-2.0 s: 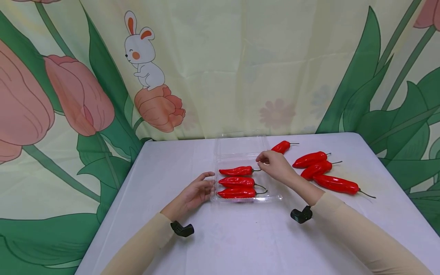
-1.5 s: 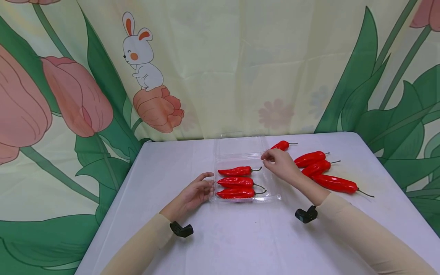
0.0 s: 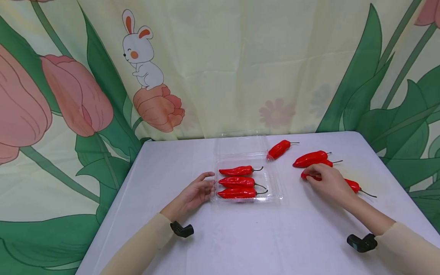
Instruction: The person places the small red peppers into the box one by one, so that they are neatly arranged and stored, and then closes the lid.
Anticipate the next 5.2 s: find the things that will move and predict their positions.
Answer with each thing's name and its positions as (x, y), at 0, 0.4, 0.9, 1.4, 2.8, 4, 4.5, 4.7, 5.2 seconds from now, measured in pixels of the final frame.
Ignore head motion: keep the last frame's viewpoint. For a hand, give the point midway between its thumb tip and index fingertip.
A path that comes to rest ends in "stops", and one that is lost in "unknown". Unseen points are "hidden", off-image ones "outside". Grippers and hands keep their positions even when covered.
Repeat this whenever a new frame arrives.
large red pepper: (348, 185) (348, 185) (338, 184) (339, 182) (315, 172) (297, 169) (288, 171) (286, 172) (279, 175)
right hand: (308, 178) (324, 180) (344, 185) (349, 188) (325, 175) (310, 171) (301, 173) (297, 173) (292, 175)

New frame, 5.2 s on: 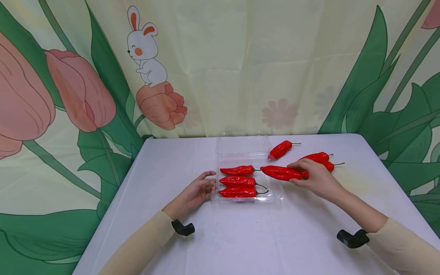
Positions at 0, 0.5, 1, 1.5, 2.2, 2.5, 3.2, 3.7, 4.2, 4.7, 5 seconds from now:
large red pepper: (283, 173) (276, 174) (271, 177) (263, 177) (247, 183) (244, 185) (237, 190) stops
right hand: (293, 175) (287, 176) (282, 178) (273, 179) (258, 184) (253, 186) (245, 190) (245, 190) (249, 186) (255, 180) (260, 177)

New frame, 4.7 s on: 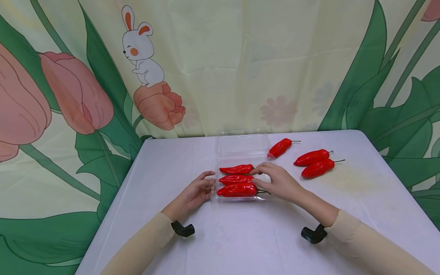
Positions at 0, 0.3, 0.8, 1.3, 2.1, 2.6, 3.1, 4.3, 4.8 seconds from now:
right hand: (254, 180) (259, 176) (270, 173) (278, 173) (299, 170) (312, 169) stops

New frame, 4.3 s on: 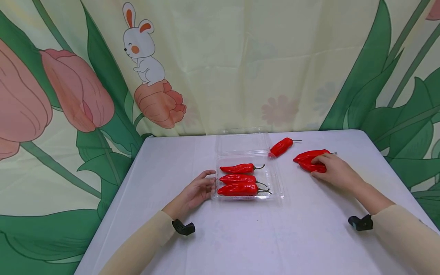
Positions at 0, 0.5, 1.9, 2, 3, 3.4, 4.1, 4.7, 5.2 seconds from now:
red pepper: (316, 166) (316, 166) (313, 164) (313, 164) (299, 161) (296, 162) (287, 161) (276, 161) (265, 165)
right hand: (316, 170) (315, 171) (309, 167) (309, 166) (297, 163) (294, 164) (285, 164) (274, 164) (264, 168)

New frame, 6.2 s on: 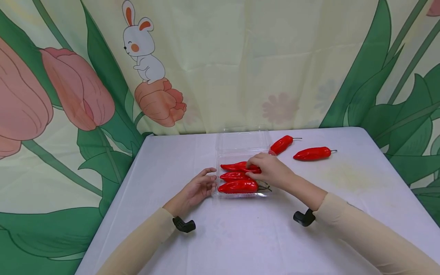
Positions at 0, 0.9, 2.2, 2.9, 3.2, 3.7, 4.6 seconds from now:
red pepper: (247, 169) (238, 170) (237, 176) stops
right hand: (249, 174) (237, 176) (242, 172) (255, 160) (265, 154) (287, 153) (309, 151)

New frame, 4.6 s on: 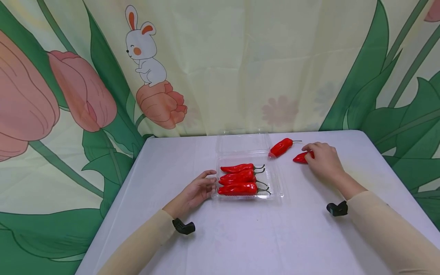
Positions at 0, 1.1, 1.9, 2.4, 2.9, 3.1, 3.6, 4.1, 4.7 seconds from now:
red pepper: (307, 157) (313, 156) (312, 154) (309, 153) (308, 153) (309, 153) (308, 152) (306, 150) (293, 149)
right hand: (309, 154) (323, 158) (323, 158) (319, 156) (317, 155) (319, 155) (318, 154) (314, 151) (302, 148)

